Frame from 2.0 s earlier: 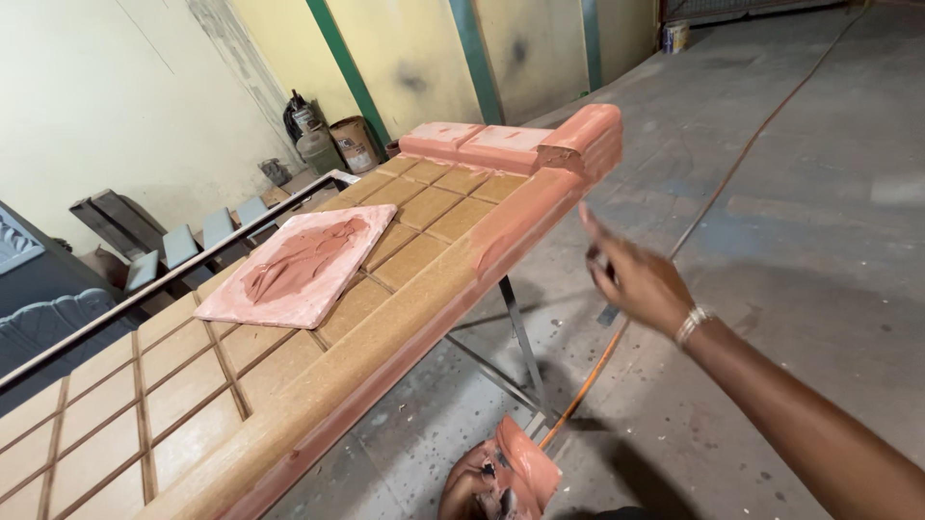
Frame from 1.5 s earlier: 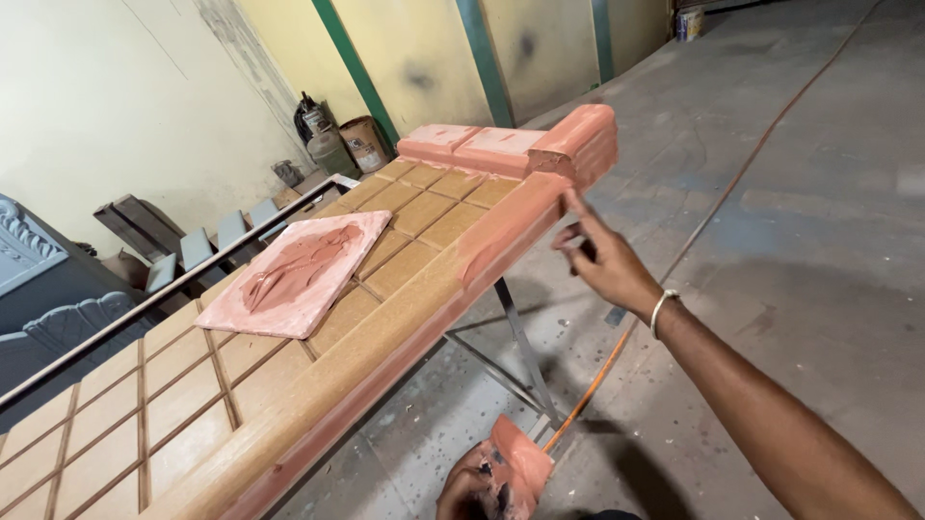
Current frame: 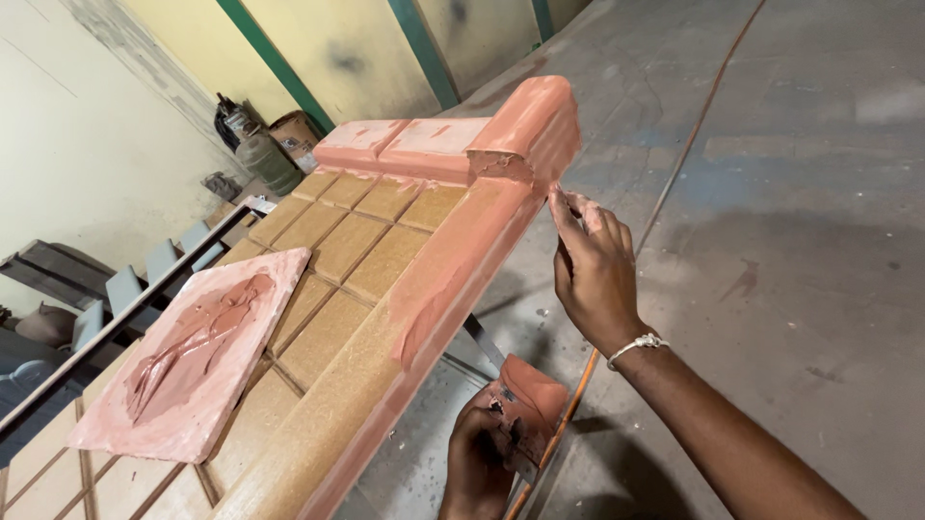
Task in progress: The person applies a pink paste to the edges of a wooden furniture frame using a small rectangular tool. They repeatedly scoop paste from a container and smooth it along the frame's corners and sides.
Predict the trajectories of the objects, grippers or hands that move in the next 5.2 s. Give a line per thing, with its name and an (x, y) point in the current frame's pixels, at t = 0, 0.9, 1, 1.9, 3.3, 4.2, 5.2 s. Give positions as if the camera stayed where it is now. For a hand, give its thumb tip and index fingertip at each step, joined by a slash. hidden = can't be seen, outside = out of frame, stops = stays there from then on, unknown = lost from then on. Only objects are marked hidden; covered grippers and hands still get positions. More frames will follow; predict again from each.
small rectangular putty scraper with pink paste: (526, 412) (471, 426) (457, 450) outside outside outside outside
left hand: (495, 414)/(520, 384) (438, 439)/(452, 407) (417, 465)/(427, 433) outside outside outside outside
right hand: (566, 244)/(553, 189) (536, 280)/(527, 197) (521, 265)/(513, 174) (437, 468)/(389, 383) outside (355, 494)/(312, 402) outside

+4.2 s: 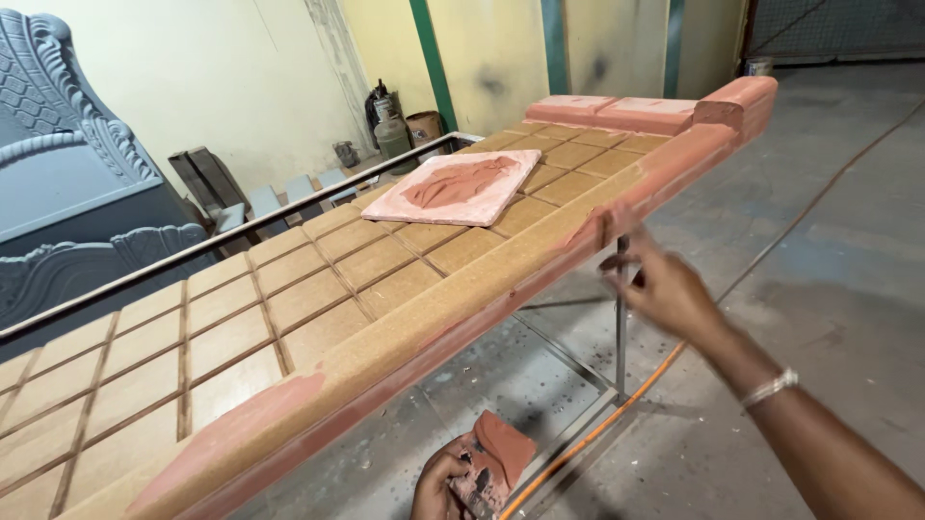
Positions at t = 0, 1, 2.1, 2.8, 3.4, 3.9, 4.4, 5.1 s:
small rectangular putty scraper with pink paste: (493, 462) (403, 454) outside outside outside outside outside outside
left hand: (459, 464)/(481, 434) (372, 455)/(392, 427) outside/(469, 518) outside outside outside outside outside
right hand: (604, 281)/(622, 201) (465, 396)/(463, 308) outside outside (371, 424)/(404, 315) (370, 391)/(387, 320) (240, 483)/(267, 376) outside

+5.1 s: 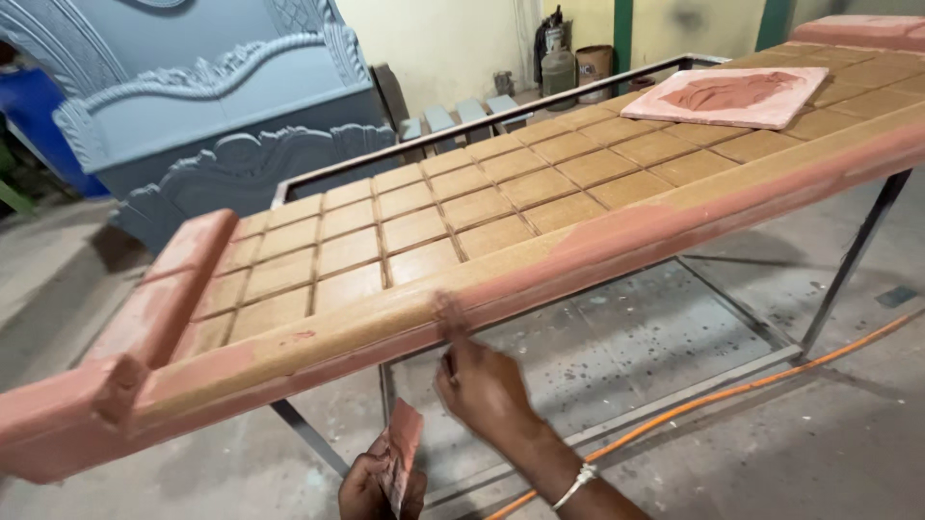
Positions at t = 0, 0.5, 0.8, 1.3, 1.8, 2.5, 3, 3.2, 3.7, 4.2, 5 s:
small rectangular putty scraper with pink paste: (400, 455) outside outside (351, 484) (367, 476) (335, 482) (291, 514) (248, 516) (203, 497) outside outside
left hand: (383, 462)/(406, 425) outside/(412, 496) outside/(388, 516) (314, 480)/(349, 447) (330, 471)/(365, 443) (304, 482)/(329, 456) (255, 516)/(291, 479) (218, 519)/(252, 483) (174, 514)/(204, 470) outside/(202, 495) outside/(215, 473)
right hand: (443, 369)/(443, 312) (530, 506)/(449, 472) outside (404, 343)/(474, 236) (475, 336)/(514, 246) (325, 373)/(374, 273) (379, 355)/(422, 276) (230, 409)/(237, 351) (230, 426)/(191, 345) (197, 419)/(174, 336) outside/(139, 474)

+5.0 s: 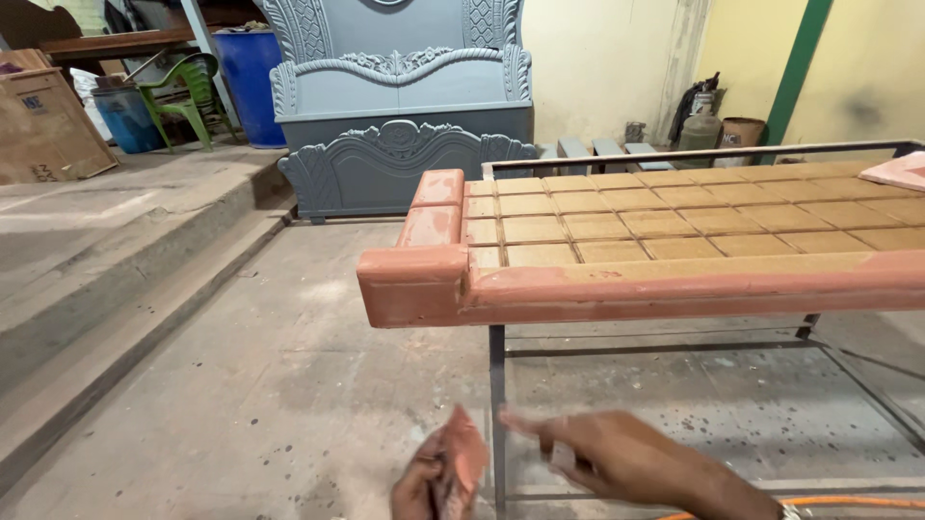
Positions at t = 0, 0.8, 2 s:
small rectangular putty scraper with pink paste: (461, 462) (524, 442) outside
left hand: (440, 464)/(470, 421) (506, 437)/(525, 407) outside/(787, 506)
right hand: (548, 467)/(501, 397) (745, 364)/(720, 291) outside/(862, 508)

